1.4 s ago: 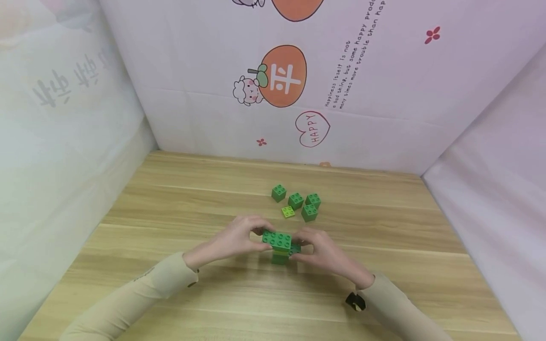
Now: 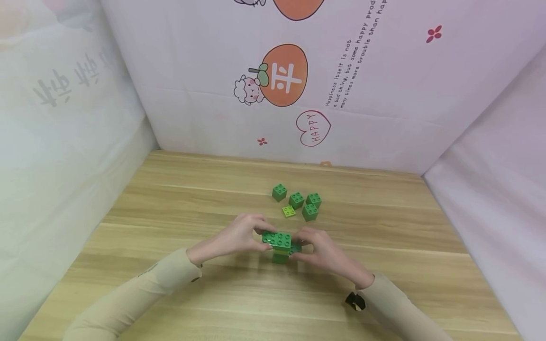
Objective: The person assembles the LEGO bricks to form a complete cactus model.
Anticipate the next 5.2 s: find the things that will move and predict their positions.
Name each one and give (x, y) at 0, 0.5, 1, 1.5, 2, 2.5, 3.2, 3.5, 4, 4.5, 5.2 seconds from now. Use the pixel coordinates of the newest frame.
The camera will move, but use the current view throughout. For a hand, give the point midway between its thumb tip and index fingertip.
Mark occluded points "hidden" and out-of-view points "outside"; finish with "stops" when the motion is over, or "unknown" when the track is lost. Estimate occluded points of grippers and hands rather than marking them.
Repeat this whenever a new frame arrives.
left hand: (282, 241) (282, 242) (283, 243) (282, 242) (286, 241) (287, 242) (287, 242) (287, 241) (287, 241) (289, 241) (281, 208)

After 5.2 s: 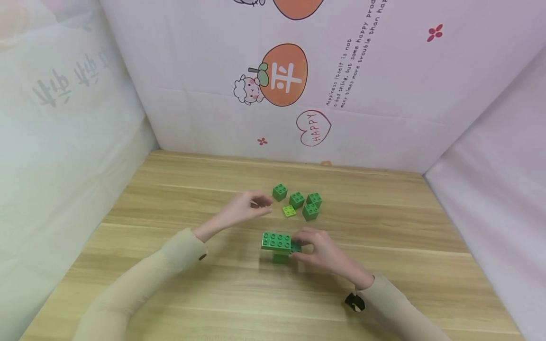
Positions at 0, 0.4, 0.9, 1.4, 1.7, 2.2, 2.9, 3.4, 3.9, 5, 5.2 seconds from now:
green 2x2 brick: (280, 191) (280, 191) (280, 191) (280, 191) (280, 190) (277, 190) (270, 194) (266, 201) (262, 209) (259, 225) (260, 228)
left hand: (281, 208) (280, 190) (281, 189) (288, 192) (288, 193) (286, 192) (278, 195) (274, 200) (270, 208) (267, 224) (267, 227)

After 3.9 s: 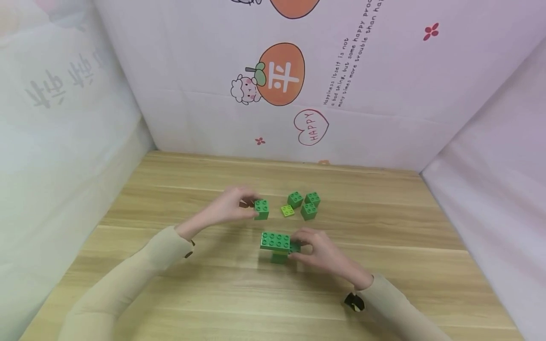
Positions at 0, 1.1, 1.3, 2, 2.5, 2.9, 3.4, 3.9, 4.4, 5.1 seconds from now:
green 2x2 brick: (261, 209) (258, 225) (259, 228) (259, 232) stops
left hand: (269, 208) (265, 224) (266, 227) (267, 232) (269, 232) (270, 233) stops

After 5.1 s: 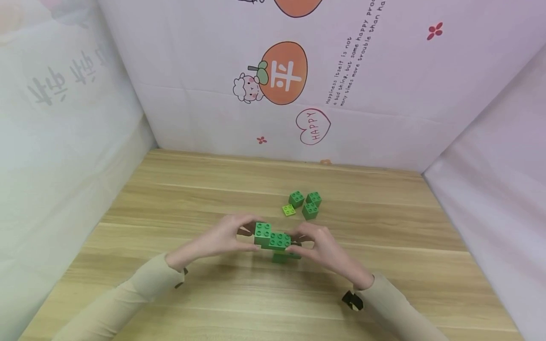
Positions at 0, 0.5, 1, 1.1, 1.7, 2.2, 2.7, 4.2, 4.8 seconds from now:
left hand: (271, 236) (279, 244) (284, 246) stops
right hand: (293, 243) (294, 242) (294, 242) (294, 242) (305, 225) (304, 220) (302, 219) (297, 215) (296, 215)

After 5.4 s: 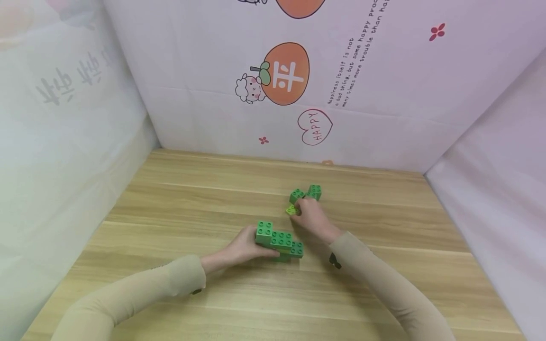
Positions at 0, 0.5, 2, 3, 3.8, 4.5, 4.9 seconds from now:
lime green 2x2 plate: (292, 210) (296, 213) (302, 231) (301, 236) stops
right hand: (301, 213) (305, 215) (312, 233) (311, 238) stops

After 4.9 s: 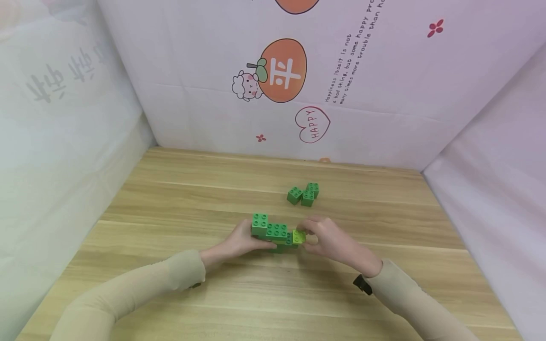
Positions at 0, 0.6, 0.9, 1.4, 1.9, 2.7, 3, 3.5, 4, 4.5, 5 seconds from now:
right hand: (308, 239) (307, 239) (307, 239) (307, 239) (306, 235) (327, 198) (329, 192) (327, 187) (325, 187) (326, 187) (335, 186)

